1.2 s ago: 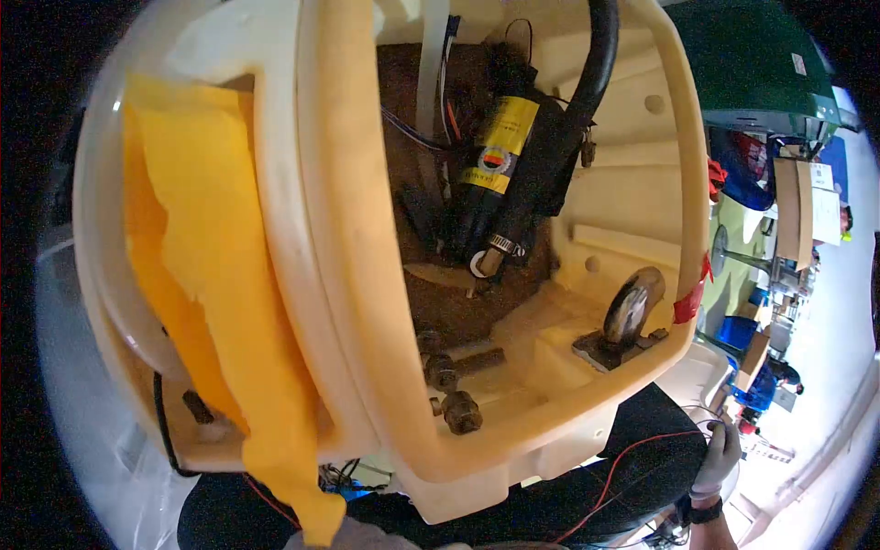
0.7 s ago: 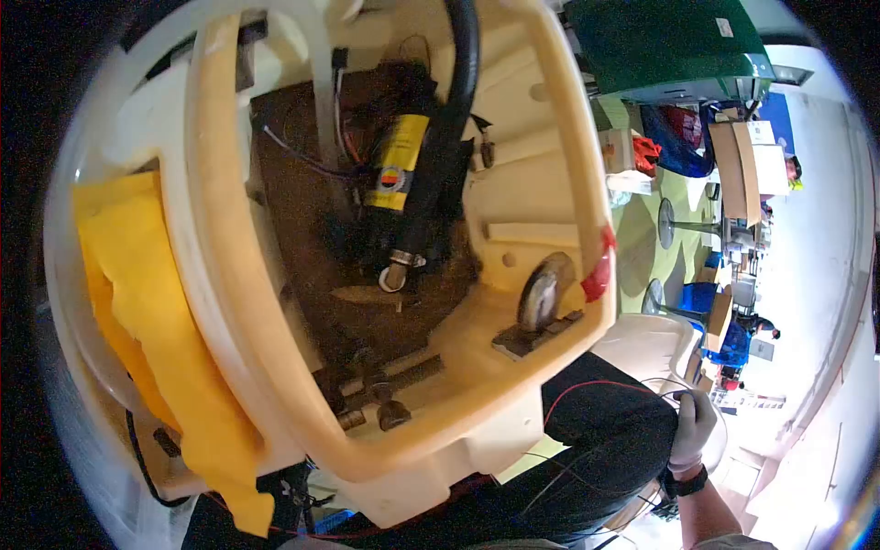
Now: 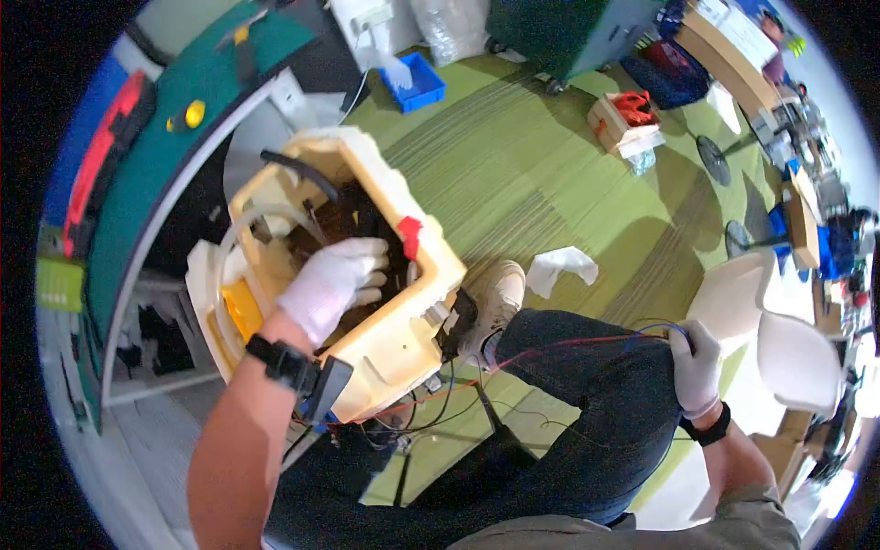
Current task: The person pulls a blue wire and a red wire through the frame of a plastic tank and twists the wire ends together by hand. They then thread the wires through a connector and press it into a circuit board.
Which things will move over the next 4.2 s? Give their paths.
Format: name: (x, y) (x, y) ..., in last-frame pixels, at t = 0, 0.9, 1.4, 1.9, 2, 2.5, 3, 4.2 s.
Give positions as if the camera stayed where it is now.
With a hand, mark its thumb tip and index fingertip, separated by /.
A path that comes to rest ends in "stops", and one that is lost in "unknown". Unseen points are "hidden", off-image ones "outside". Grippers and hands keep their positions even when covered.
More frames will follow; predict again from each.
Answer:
bundle of red, blue and black wires: (564, 342) (608, 343) (588, 346) (560, 361) (540, 368) (520, 535) (563, 524) (559, 505)
left hand: (371, 261)/(385, 247) (398, 272)/(409, 253) (403, 272)/(412, 261) (439, 482)/(435, 447) (444, 505)/(442, 474) outside/(477, 542) (499, 540)/(492, 530) outside/(522, 538)
right hand: (676, 330)/(673, 334) (678, 335)/(679, 333) (680, 331)/(678, 330) (675, 341)/(678, 343) (669, 349)/(672, 348) (605, 540)/(609, 528) (792, 487)/(789, 481) (646, 512)/(630, 509)

